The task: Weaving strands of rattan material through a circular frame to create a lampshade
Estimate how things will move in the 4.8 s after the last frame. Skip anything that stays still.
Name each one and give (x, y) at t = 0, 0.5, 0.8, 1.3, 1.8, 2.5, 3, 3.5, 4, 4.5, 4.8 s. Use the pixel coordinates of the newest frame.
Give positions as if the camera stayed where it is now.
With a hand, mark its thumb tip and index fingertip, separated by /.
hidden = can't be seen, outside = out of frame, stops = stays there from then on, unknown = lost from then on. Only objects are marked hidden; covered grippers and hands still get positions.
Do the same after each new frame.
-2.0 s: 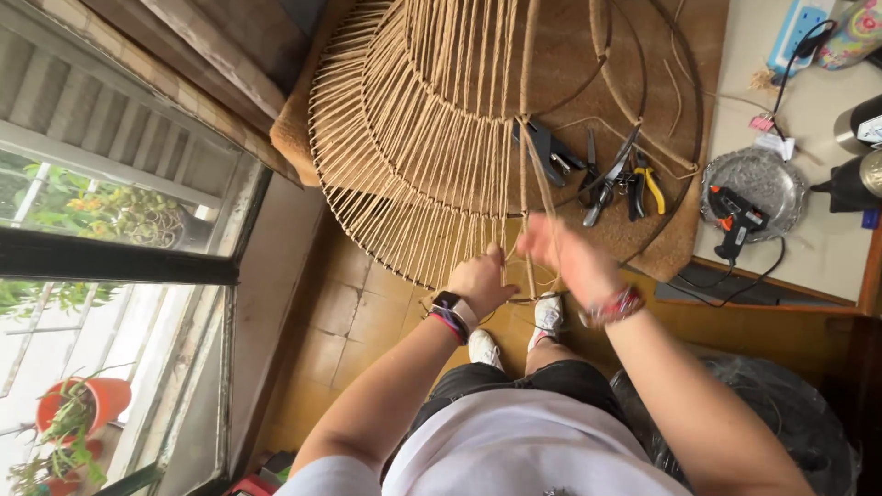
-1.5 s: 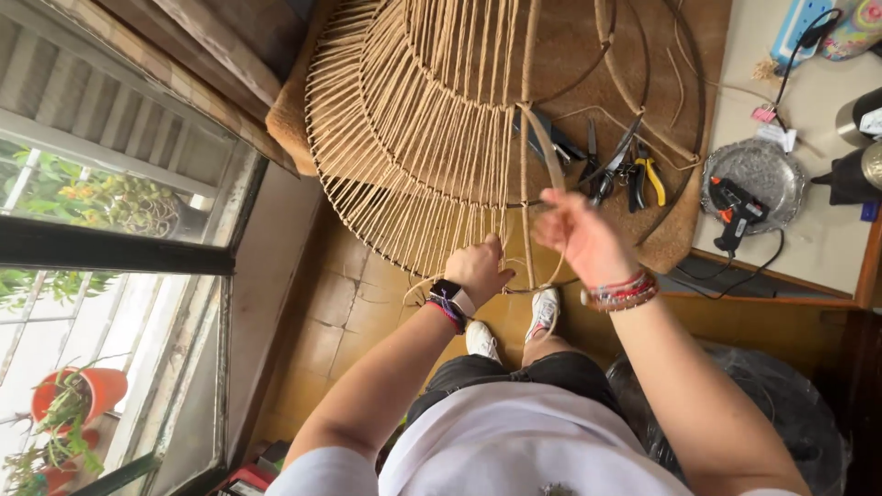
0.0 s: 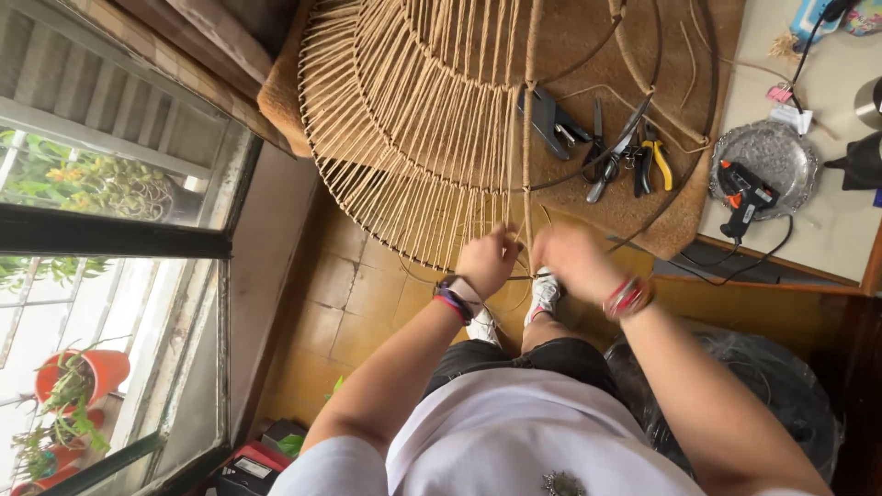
long tan rattan strand: (529, 255) (564, 295) (520, 297) (530, 234) (515, 206) (523, 197) (559, 195) (578, 322) (562, 261) (555, 260) (564, 283)
left hand: (517, 253)/(516, 237) (511, 251)/(493, 221) (484, 273)/(490, 242) (512, 251)/(508, 213) (525, 239)/(512, 213) (520, 250)/(520, 248) (509, 237)/(531, 229) (524, 251)/(541, 258) (546, 278)/(533, 290) (554, 286)/(544, 303) (544, 280)/(544, 296)
right hand: (558, 268)/(557, 266) (582, 225)/(542, 219) (565, 324)/(560, 316) (555, 243)/(545, 234) (517, 196)/(514, 184) (527, 174)/(519, 172) (548, 220)/(537, 229) (645, 308)/(635, 309) (571, 216)/(554, 215) (559, 261)/(554, 274) (592, 297)/(587, 302)

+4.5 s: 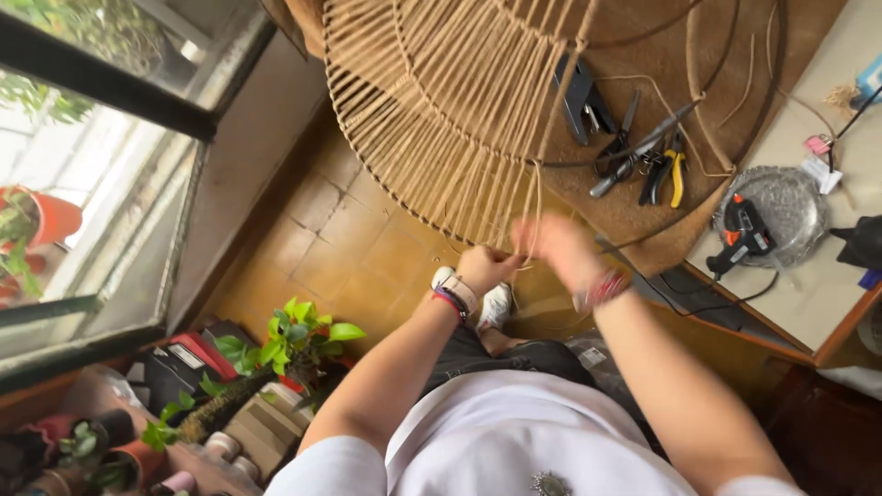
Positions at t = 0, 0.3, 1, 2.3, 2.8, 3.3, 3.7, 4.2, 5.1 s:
long tan rattan strand: (533, 234) (535, 260) (536, 234) (567, 292) (575, 285) (575, 287) (583, 236) (578, 230) (560, 219)
left hand: (524, 260)/(509, 275) (516, 252)/(512, 268) (526, 255)/(514, 277) (507, 262)/(504, 268) (513, 261)/(499, 270) (511, 262)/(497, 270) (503, 263)/(489, 269) (508, 267)/(489, 273) (532, 270)/(513, 279)
right hand: (537, 236)/(528, 248) (557, 281)/(551, 285) (538, 243)/(527, 257) (600, 238)/(594, 242) (587, 259)/(575, 249) (598, 244)/(585, 232) (601, 202)/(593, 179) (602, 188)/(574, 188) (555, 228)/(531, 223)

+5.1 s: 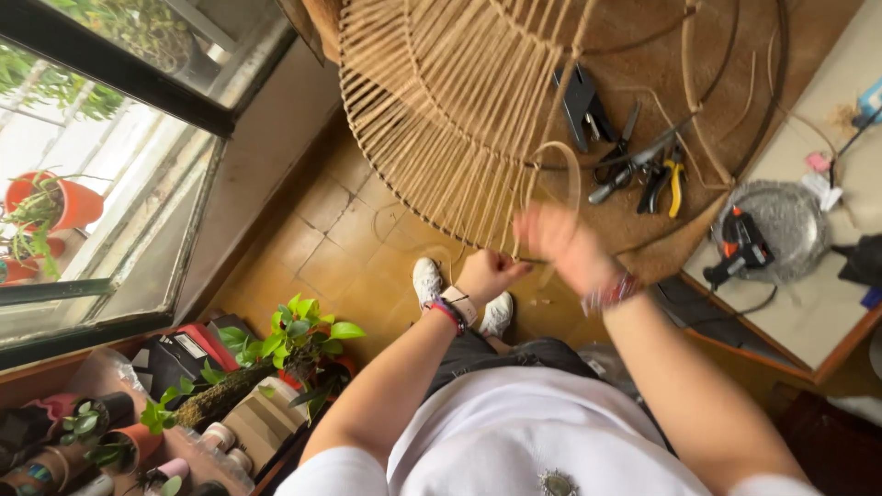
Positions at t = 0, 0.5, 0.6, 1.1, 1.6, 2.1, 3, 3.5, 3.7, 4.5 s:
long tan rattan strand: (558, 220) (540, 279) (517, 270) (526, 259) (523, 261) (504, 232) (489, 308) (496, 279) (516, 256) (499, 282)
left hand: (530, 271)/(511, 280) (493, 258)/(487, 264) (494, 256)/(492, 263) (495, 264)/(501, 263) (500, 258)/(506, 263) (508, 226)/(505, 236) (482, 279)/(495, 266) (496, 283)/(490, 300) (492, 291)/(484, 283) (490, 292)/(479, 302)
right hand: (551, 227)/(528, 222) (554, 324)/(539, 324) (548, 289)/(528, 272) (554, 244)/(549, 232) (546, 245)/(540, 234) (526, 233)/(519, 230) (488, 349)/(481, 363) (495, 325)/(504, 324) (512, 311)/(506, 290) (493, 309)/(491, 303)

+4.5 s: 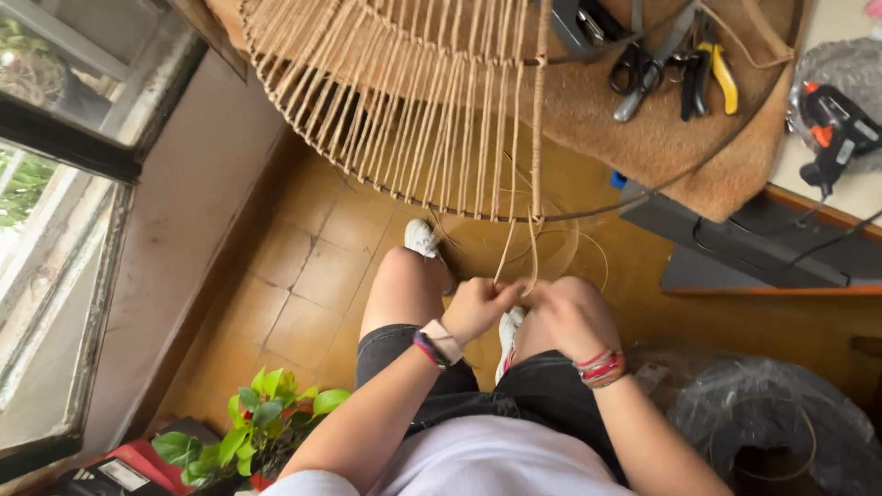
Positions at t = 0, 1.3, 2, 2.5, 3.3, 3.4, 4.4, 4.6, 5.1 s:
long tan rattan strand: (531, 262) (508, 265) (545, 254) (544, 235) (532, 265) (531, 274) (526, 267) (523, 279) (511, 252)
left hand: (520, 281)/(509, 300) (519, 265)/(535, 278) (530, 285)/(517, 312) (525, 289)/(507, 293) (531, 283)/(533, 313) (527, 284)/(524, 324) (537, 303)/(520, 315) (525, 283)/(520, 284) (514, 273)/(508, 277)
right hand: (535, 301)/(528, 295) (530, 316)/(520, 317) (551, 299)/(533, 287) (559, 293)/(542, 285) (549, 336)/(549, 336) (530, 338)/(538, 334) (539, 302)/(534, 284) (569, 253)/(536, 244) (580, 244)/(537, 229)

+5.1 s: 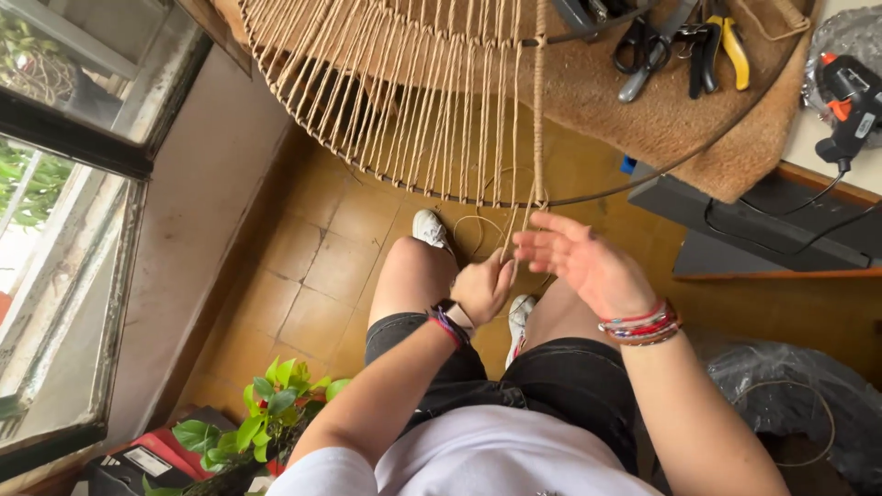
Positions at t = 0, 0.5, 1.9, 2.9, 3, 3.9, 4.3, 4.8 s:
long tan rattan strand: (513, 241) (510, 242) outside (563, 75) (558, 190) (601, 77) (597, 73) (566, 86)
left hand: (515, 262)/(509, 267) (505, 259)/(522, 266) outside (519, 143)/(526, 155) (541, 130)/(545, 147) (531, 196)/(503, 180) (565, 155)/(552, 168) (547, 165)/(531, 178)
right hand: (578, 230)/(537, 216) (531, 279)/(524, 261) outside (642, 25)/(627, 45) (603, 213)/(608, 227) outside (608, 137)/(580, 144) (571, 95)/(544, 107)

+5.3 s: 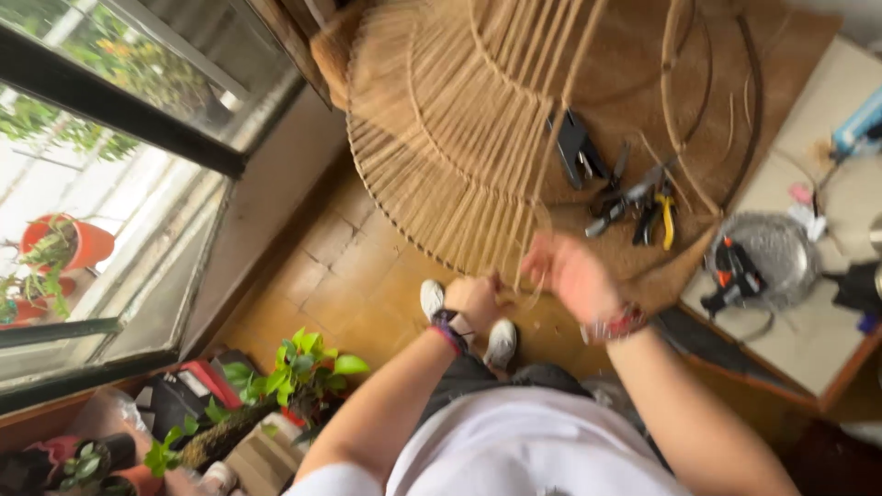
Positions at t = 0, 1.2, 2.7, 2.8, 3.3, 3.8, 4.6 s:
long tan rattan strand: (535, 269) (523, 327) (546, 270) (527, 253) (531, 247) (536, 251) (529, 202)
left hand: (516, 306)/(500, 296) (512, 282)/(523, 287) (486, 278)/(496, 272) (494, 275)/(504, 271) (497, 203)/(509, 186) (502, 187)/(518, 172) (515, 242)/(518, 222)
right hand: (551, 256)/(526, 257) (532, 320)/(526, 318) (564, 330)/(562, 329) (544, 284)/(533, 269) (551, 335)/(542, 325) (542, 305)/(532, 308) (545, 183)/(541, 186)

